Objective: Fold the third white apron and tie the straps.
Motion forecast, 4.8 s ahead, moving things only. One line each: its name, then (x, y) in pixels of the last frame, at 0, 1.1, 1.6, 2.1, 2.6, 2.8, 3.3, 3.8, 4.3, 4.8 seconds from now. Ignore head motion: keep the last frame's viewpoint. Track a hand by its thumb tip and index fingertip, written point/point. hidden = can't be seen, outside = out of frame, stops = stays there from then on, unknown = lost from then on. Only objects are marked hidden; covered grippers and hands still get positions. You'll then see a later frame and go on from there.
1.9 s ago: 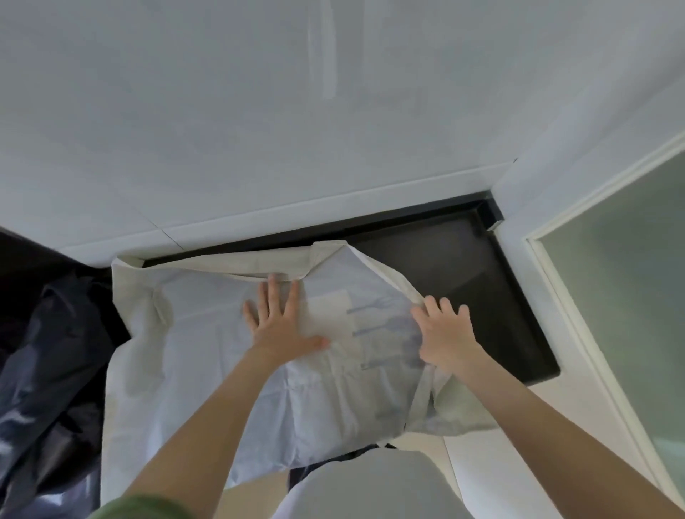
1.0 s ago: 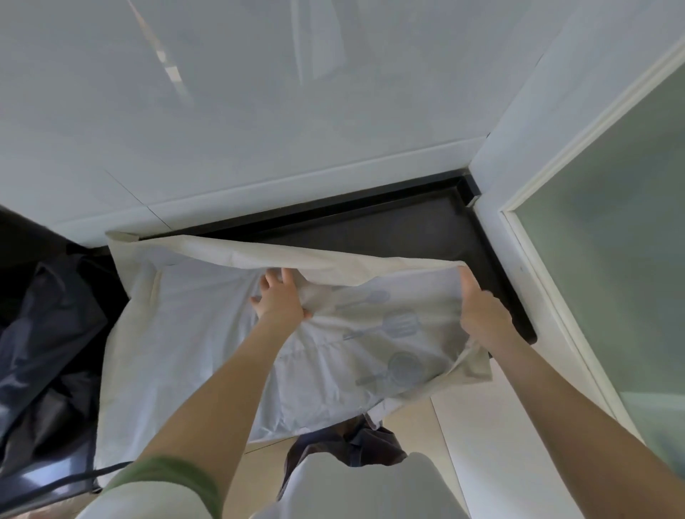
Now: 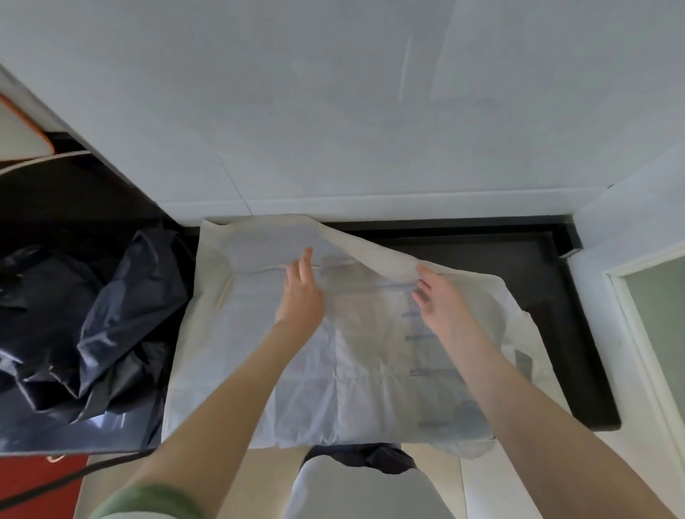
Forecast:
white apron with utensil print: (337, 342) (355, 382) (348, 388) (371, 364) (387, 343) (382, 339) (383, 355) (381, 355) (382, 353) (376, 355)
left hand: (311, 297)/(312, 260) (289, 338)/(289, 317) (287, 331)/(285, 332) (278, 308)/(280, 297) (252, 271)/(248, 281) (247, 256)/(247, 270) (262, 276)/(253, 293) (240, 264)/(242, 265) (281, 264)/(282, 242) (357, 323)/(370, 292)
right hand: (413, 267)/(414, 268) (449, 323)/(457, 330) (376, 331)/(381, 325) (429, 264)/(425, 269) (348, 300)/(343, 266) (343, 291)/(341, 284) (338, 334)/(346, 334) (360, 276)/(362, 277) (369, 290)/(363, 263) (485, 275)/(482, 286)

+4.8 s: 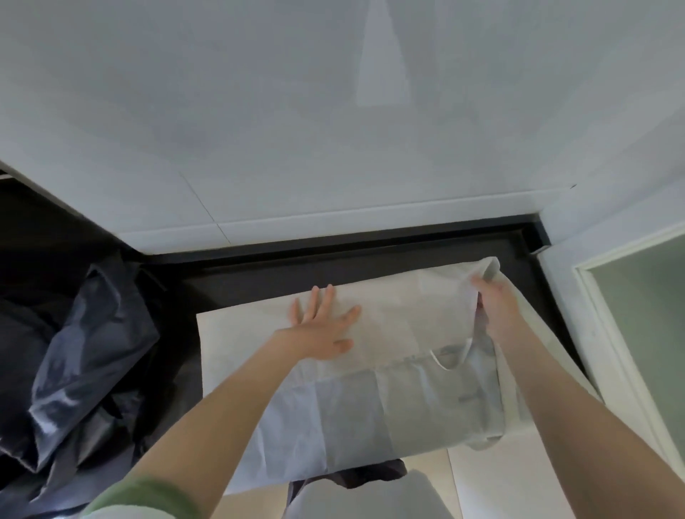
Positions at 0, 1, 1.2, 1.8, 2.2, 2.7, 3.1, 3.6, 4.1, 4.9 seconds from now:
white apron with utensil print: (369, 369) (335, 367) (330, 368) (333, 370) (335, 372) (330, 366) (336, 354) (334, 356) (339, 367) (343, 395)
left hand: (347, 340)/(356, 306) (372, 349)/(353, 289) (369, 342)/(344, 286) (347, 326)/(322, 282) (337, 349)/(321, 287) (412, 351)/(396, 290) (399, 345)/(382, 284) (388, 312)/(377, 275) (317, 351)/(322, 334) outside/(186, 504)
right hand: (467, 278)/(465, 289) (423, 346)/(426, 311) (436, 348)/(431, 327) (473, 294)/(476, 278) (474, 325)/(472, 326) (483, 347)/(485, 337) (499, 302)/(527, 262) (510, 313)/(535, 286) (394, 386)/(388, 359) (294, 459)/(296, 461)

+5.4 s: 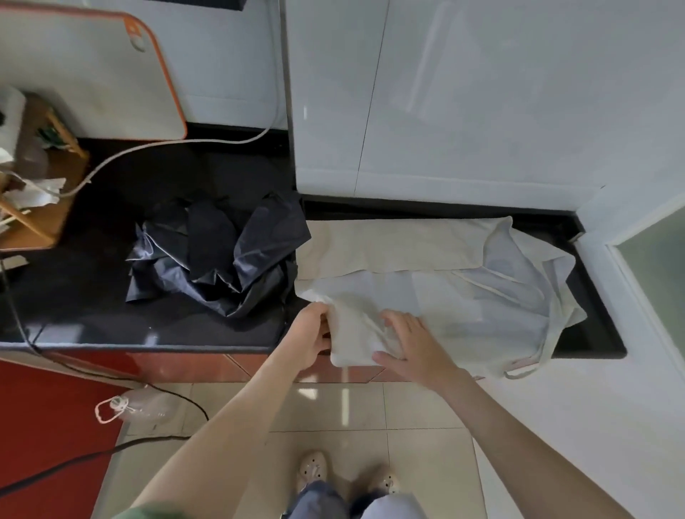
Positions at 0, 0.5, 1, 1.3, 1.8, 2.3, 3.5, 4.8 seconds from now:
white apron with utensil print: (428, 291) (424, 292) (434, 282) (443, 282) (457, 282) (458, 274) (438, 275) (408, 288)
left hand: (328, 308)/(341, 307) (312, 287)/(316, 281) (331, 281)/(332, 273) (327, 283)/(328, 273) (321, 291)/(323, 282) (303, 290)/(306, 302) (295, 285)/(290, 290) (448, 317)/(454, 265)
right hand: (373, 353)/(378, 320) (474, 336)/(476, 340) (430, 324)/(407, 347) (446, 323)/(441, 321) (516, 322)/(512, 320) (526, 282)/(524, 287) (393, 330)/(401, 323) (526, 295)/(528, 294)

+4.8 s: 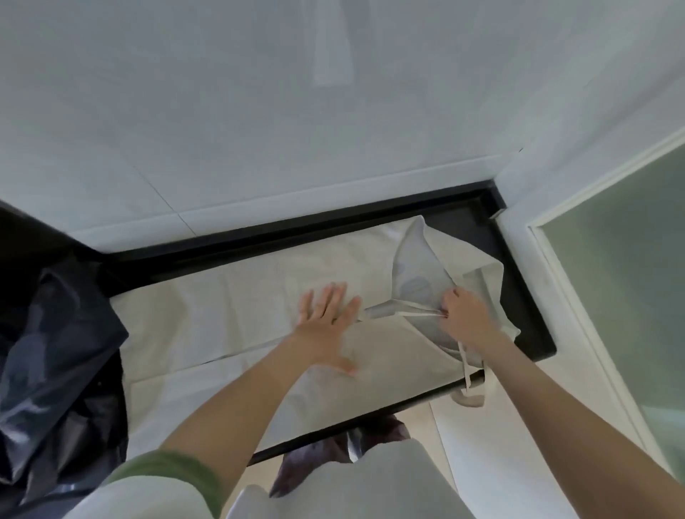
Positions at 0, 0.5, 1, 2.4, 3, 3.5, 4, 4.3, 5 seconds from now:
white apron with utensil print: (305, 337) (311, 336) (317, 334) (321, 341) (324, 335) (308, 335) stops
left hand: (355, 371)/(356, 295) (356, 371)/(356, 295) (402, 311)/(382, 267) (446, 299)/(443, 310) (378, 252)/(381, 265) (335, 245)/(341, 253) (311, 282)/(297, 274) (305, 273)/(319, 290) (282, 313)/(274, 269)
right hand: (445, 309)/(448, 304) (474, 247)/(470, 245) (432, 242)/(434, 247) (477, 283)/(472, 286) (455, 285)/(471, 248) (429, 287)/(446, 277) (409, 306)/(425, 290) (426, 312)/(428, 300) (387, 295)/(392, 295)

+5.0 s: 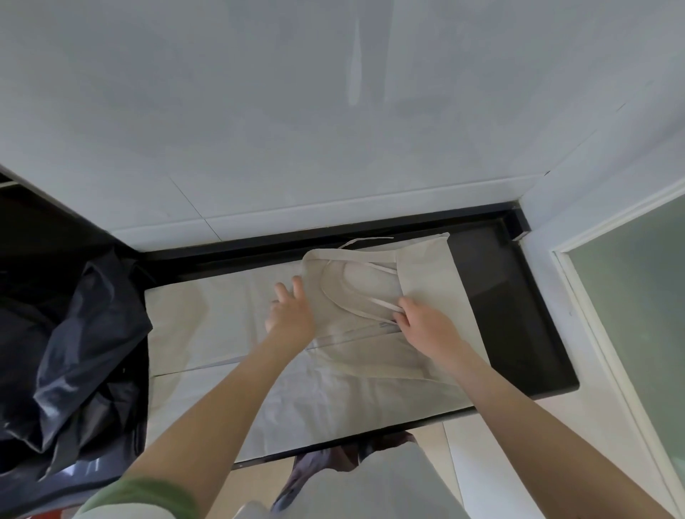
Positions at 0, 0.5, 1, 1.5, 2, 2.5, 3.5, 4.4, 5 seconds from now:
white apron with utensil print: (316, 345) (321, 347) (319, 347) (320, 349) (319, 346) (320, 341) (334, 322) (338, 336) (333, 335)
left hand: (293, 320)/(290, 277) (343, 338)/(313, 282) (342, 355)/(312, 286) (343, 353)/(309, 285) (415, 328)/(424, 282) (365, 292)/(376, 271) (328, 242)/(323, 239) (343, 355)/(352, 329) (368, 335)/(368, 295)
right hand: (399, 311)/(403, 312) (390, 328)/(405, 312) (409, 308)/(411, 295) (519, 314)/(512, 320) (500, 308)/(553, 298) (425, 313)/(417, 287) (423, 249)/(409, 238) (421, 352)/(403, 322) (419, 353)/(413, 312)

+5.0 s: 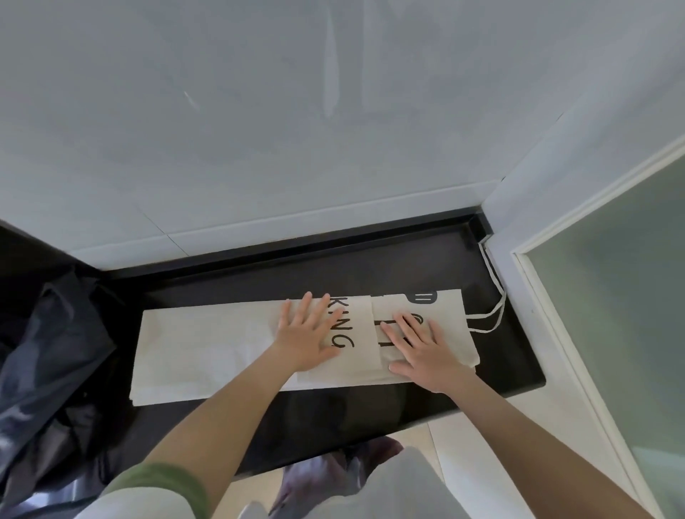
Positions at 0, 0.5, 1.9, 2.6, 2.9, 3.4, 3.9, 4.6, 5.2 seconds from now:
white apron with utensil print: (305, 346) (294, 340) (301, 343) (311, 341) (307, 339) (305, 344) (365, 320) (374, 319) (370, 322)
left hand: (340, 344)/(339, 304) (335, 333)/(327, 292) (400, 317)/(387, 307) (374, 264)/(370, 281) (400, 297)/(411, 304) (369, 350)/(376, 312) (343, 323)/(337, 303) (223, 341)/(205, 327) (234, 329)/(227, 334)
right hand: (390, 359)/(384, 318) (436, 291)/(436, 292) (433, 303)/(444, 287) (430, 324)/(414, 321) (394, 360)/(385, 354) (408, 309)/(402, 297) (424, 317)/(431, 288) (319, 333)/(313, 305) (255, 343)/(244, 315)

